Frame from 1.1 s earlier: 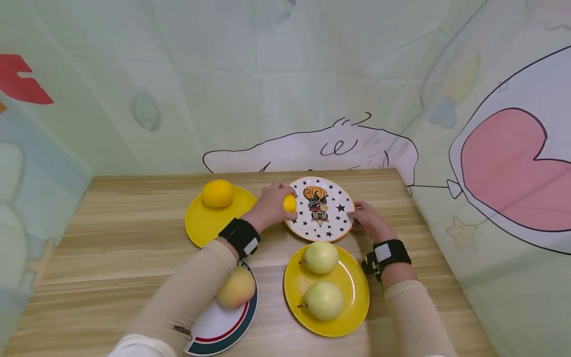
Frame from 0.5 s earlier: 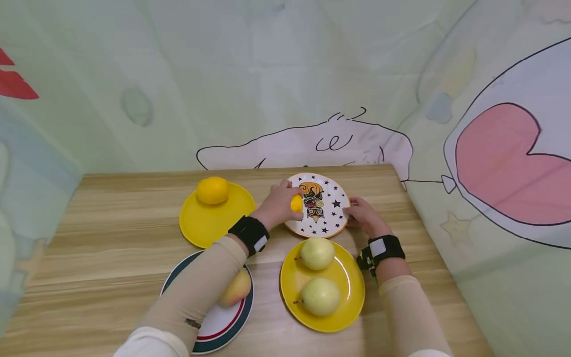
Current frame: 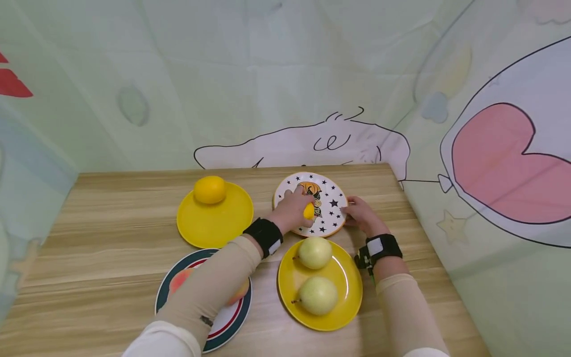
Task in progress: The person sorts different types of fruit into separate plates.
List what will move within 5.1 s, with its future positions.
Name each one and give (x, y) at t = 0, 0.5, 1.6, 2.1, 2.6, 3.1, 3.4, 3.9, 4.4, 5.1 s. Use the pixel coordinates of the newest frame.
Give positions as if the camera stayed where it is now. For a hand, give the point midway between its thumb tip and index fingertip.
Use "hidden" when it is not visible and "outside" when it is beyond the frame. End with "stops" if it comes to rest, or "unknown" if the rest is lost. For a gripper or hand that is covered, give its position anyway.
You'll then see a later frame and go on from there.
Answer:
left hand: (319, 213) (319, 216) (320, 192) (316, 190) (302, 181) (273, 173) (261, 171) (237, 179) (233, 187) (234, 190)

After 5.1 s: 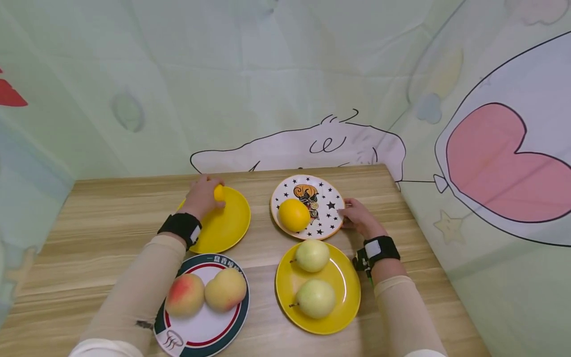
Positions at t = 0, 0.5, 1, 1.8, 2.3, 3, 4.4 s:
yellow lemon: (211, 195) (214, 190) (226, 187) (252, 182) (273, 183) (288, 184) (300, 190)
left hand: (231, 194) (234, 191) (245, 188) (269, 184) (290, 184) (305, 184) (304, 177)

